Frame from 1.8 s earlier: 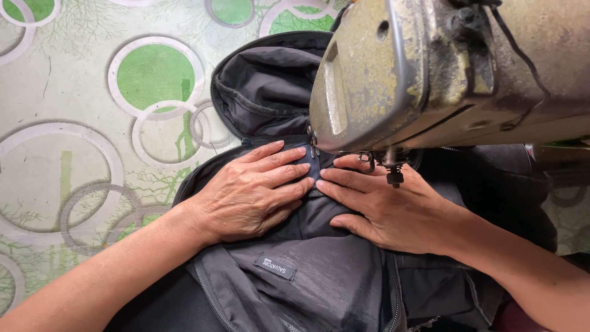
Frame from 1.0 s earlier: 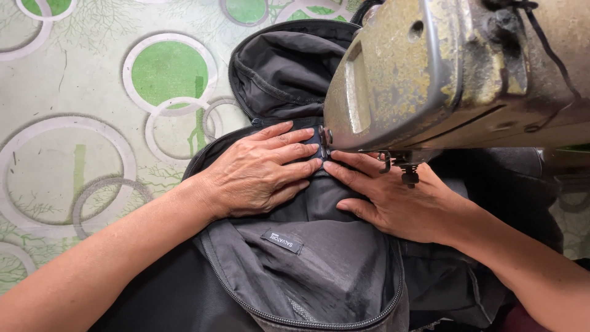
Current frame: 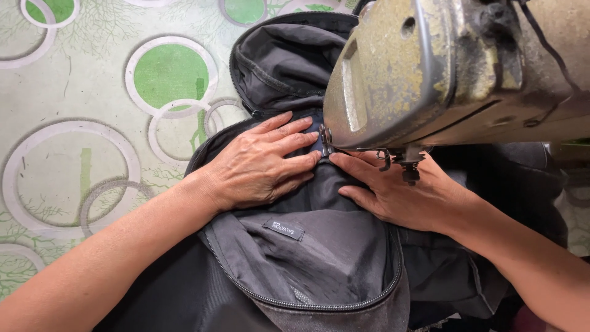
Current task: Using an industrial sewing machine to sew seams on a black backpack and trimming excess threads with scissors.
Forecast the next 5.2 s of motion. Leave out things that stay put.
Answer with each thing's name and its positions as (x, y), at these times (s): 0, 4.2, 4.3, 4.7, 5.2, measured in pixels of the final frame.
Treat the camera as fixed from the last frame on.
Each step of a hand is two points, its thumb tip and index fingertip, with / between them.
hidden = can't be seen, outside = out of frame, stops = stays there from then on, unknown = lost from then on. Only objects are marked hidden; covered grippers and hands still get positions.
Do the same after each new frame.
black backpack: (332, 196) (337, 201) (338, 204) (351, 226) (326, 253)
right hand: (343, 188)/(336, 152) (519, 235)/(565, 189) (521, 228)/(569, 195) (568, 301)/outside outside/(428, 324)

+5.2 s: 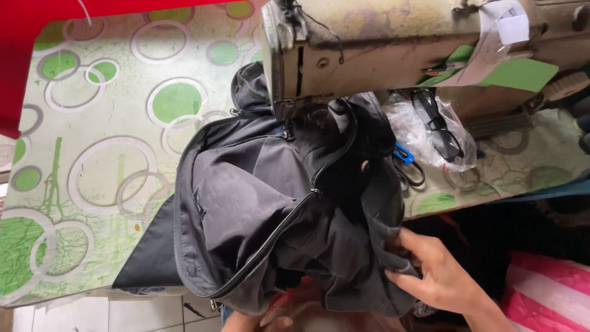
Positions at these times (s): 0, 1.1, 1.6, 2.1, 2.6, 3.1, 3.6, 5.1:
black backpack: (290, 203) (270, 221) (249, 218) (222, 209) (223, 201) (245, 206) (250, 210) (253, 207)
right hand: (384, 269)/(376, 246) (369, 162)/(355, 153) (373, 224)/(361, 192) (400, 190)/(397, 183) (370, 148)/(366, 151) (428, 131)/(400, 124) (300, 118)/(305, 114) (319, 127)/(317, 127)

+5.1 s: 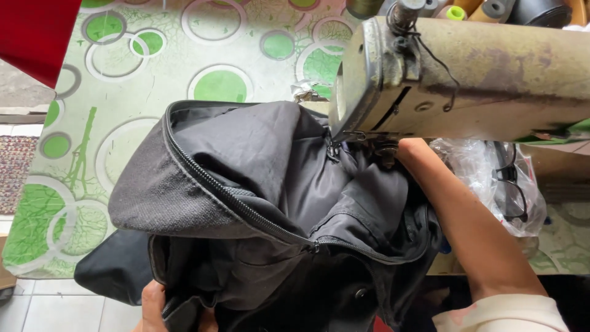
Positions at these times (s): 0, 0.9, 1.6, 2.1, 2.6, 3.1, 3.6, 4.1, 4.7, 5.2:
black backpack: (281, 221) (241, 154) (249, 139) (247, 142) (250, 141) (258, 123) (260, 122) (266, 127) (265, 124) (267, 123)
left hand: (210, 297)/(173, 273) (130, 109)/(129, 78) (172, 72)/(158, 34) (330, 186)/(330, 164) (321, 173)/(311, 167) (291, 158)/(305, 143) (324, 172)/(327, 160) (321, 185)/(319, 152) (304, 168)/(318, 143) (317, 164)/(325, 137)
right hand: (364, 144)/(361, 143) (365, 140)/(370, 143) (364, 146)/(369, 145) (359, 127)/(356, 117) (351, 126)/(354, 123) (349, 140)/(361, 143) (372, 130)/(384, 141) (381, 142)/(388, 152) (374, 158)/(394, 147) (378, 161)/(350, 143)

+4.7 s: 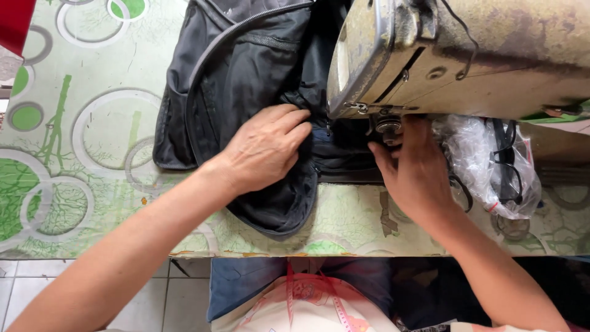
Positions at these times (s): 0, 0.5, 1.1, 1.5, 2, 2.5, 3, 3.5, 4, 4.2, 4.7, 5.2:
black backpack: (258, 101) (261, 101) (258, 93) (263, 82) (261, 93) (259, 93) (257, 96) (256, 99) (251, 96) (251, 94) (251, 89) (257, 88)
left hand: (299, 150)/(314, 124) (313, 146)/(322, 117) (298, 146)/(324, 114) (298, 138)/(324, 114) (323, 161)/(332, 143) (319, 161)/(332, 139) (316, 174)/(334, 141) (316, 171)/(335, 139) (313, 167)/(328, 136) (313, 165)/(326, 135) stops
right hand: (373, 141)/(393, 130) (376, 145)/(348, 124) (364, 152)/(339, 139) (359, 160)/(340, 138) (385, 148)/(383, 150) (392, 172)/(379, 169) (359, 157)/(340, 134) (357, 163)/(338, 144) (360, 161)/(339, 146) (359, 161)/(338, 147) (353, 158)/(335, 144) (355, 157)/(335, 139)

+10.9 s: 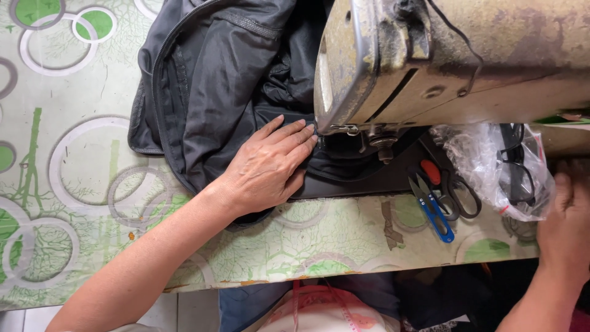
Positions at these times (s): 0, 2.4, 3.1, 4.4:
black backpack: (240, 97) (243, 95) (237, 97) (125, 133)
left hand: (301, 168)/(317, 139) (285, 96)/(282, 92) (289, 108)/(271, 73) (150, 137)/(122, 107)
right hand: (565, 176)/(567, 161) outside (348, 173)/(332, 160) (345, 185)/(335, 166)

